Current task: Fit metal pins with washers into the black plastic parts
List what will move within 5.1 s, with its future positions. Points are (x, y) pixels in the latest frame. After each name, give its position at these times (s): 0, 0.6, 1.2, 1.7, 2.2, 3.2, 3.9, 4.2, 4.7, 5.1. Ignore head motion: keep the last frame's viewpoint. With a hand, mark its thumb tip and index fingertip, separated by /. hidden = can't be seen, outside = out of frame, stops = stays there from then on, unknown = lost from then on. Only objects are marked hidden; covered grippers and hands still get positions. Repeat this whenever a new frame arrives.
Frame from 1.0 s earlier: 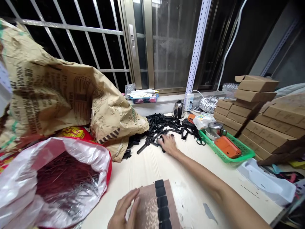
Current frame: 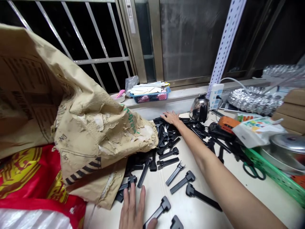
pile of black plastic parts: (169, 139) (170, 141) (173, 153) (174, 154) (176, 159) (182, 163) stops
left hand: (150, 213)/(144, 191) (148, 215)/(142, 190) (151, 211)/(143, 186) (153, 211)/(144, 185) (156, 209)/(143, 181) outside unknown
right hand: (161, 116)/(163, 113) (156, 123)/(159, 121) (168, 119)/(170, 119) (174, 121)/(176, 120) (183, 128)/(181, 129) (220, 218)/(212, 217) outside outside outside outside/(125, 215)

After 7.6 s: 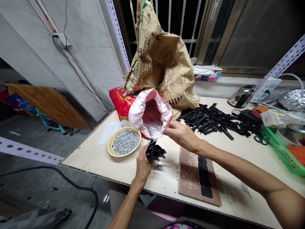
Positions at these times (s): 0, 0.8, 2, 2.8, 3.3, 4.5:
bunch of black plastic parts: (155, 151) (143, 150) (144, 148) (149, 145) (141, 146) (152, 146)
left hand: (153, 156)/(152, 144) (155, 156)/(150, 145) (155, 153)/(151, 151) (162, 149)/(157, 144) (154, 149)/(149, 144) (157, 152)/(155, 148)
right hand: (167, 134)/(164, 136) (154, 128)/(153, 129) unknown

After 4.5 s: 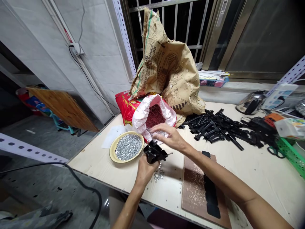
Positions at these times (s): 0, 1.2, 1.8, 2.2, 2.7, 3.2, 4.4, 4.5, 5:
pile of black plastic parts: (215, 126) (215, 126) (215, 126) (215, 126) (215, 126) (215, 126) (220, 123) (217, 122) (223, 121)
bunch of black plastic parts: (155, 153) (157, 148) (164, 139) (168, 134) (169, 132) (169, 135) (188, 134) (190, 136) (196, 137)
left hand: (160, 161)/(157, 155) (163, 157)/(160, 152) (171, 143)/(169, 138) (172, 134)/(170, 137) (174, 133)/(172, 131) (178, 136)/(176, 135) (191, 137)/(192, 131) (192, 138)/(194, 132) (195, 138)/(202, 128)
right hand: (154, 135)/(152, 133) (164, 137)/(160, 141) (166, 139)/(164, 143) (172, 134)/(171, 129) (175, 131)/(172, 128) unknown

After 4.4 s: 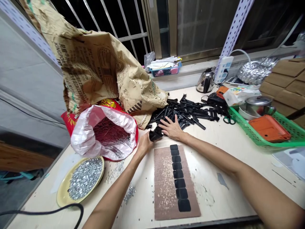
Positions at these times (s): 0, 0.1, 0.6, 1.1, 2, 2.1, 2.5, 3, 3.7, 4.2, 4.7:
bunch of black plastic parts: (156, 134) (159, 135) (165, 134) (177, 157) (166, 141) stops
black plastic part with metal pin: hidden hidden hidden hidden (167, 161) (166, 162) (154, 173) (160, 170) (171, 172) stops
left hand: (155, 139)/(155, 133) (157, 140)/(158, 133) (161, 138)/(164, 125) (179, 156)/(182, 138) (128, 181)/(132, 179) (128, 180)/(131, 181) (129, 175)/(127, 176) (134, 175)/(135, 168) (135, 173)/(136, 168) (139, 171)/(139, 167) (142, 168)/(142, 163)
right hand: (161, 130)/(158, 125) (164, 129)/(160, 124) (170, 120)/(167, 115) unknown

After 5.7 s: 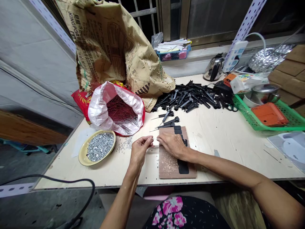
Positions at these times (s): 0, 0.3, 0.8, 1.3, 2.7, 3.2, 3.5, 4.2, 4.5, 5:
black plastic part with metal pin: (180, 141) (181, 142) (191, 139) (204, 128) (222, 137) stops
black plastic part with metal pin: hidden hidden hidden hidden hidden (171, 129) (166, 123) (164, 115) (165, 121) (169, 121)
left hand: (153, 139)/(153, 137) (155, 139)/(153, 137) (163, 140)/(162, 136) (172, 146)/(169, 135) (162, 149)/(163, 139) (135, 157)/(137, 152) (141, 150)/(143, 149) (136, 133)/(137, 134) (133, 129)/(134, 129) (138, 129)/(139, 128)
right hand: (158, 140)/(159, 140) (159, 140)/(158, 140) (170, 139)/(168, 139) (185, 135)/(185, 136) (201, 137)/(200, 138) (155, 129)/(157, 131) (152, 124)/(153, 125) (146, 111)/(145, 112) (140, 122)/(138, 122) (143, 128)/(146, 127)

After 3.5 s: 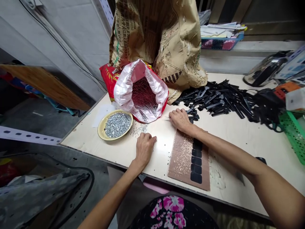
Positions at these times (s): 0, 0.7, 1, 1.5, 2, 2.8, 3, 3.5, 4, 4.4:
black plastic part with metal pin: (187, 120) (191, 111) (194, 119) (198, 120) (206, 124) (212, 133) (210, 131) (214, 134) stops
left hand: (155, 140)/(157, 139) (157, 122)/(156, 123) (156, 118)/(156, 118) (162, 119)/(161, 119) (172, 119)/(171, 118) (180, 121)/(179, 119) (182, 123)/(181, 121) (183, 123)/(181, 123) (182, 125)/(180, 125) (183, 126)/(181, 126)
right hand: (172, 117)/(171, 118) (172, 102)/(170, 103) (165, 112)/(163, 111) (168, 119)/(169, 120) (178, 120)/(175, 120) (186, 122)/(182, 122) (186, 124)/(183, 124) (186, 125)/(184, 125) (187, 128)/(184, 127) (187, 129)/(184, 128)

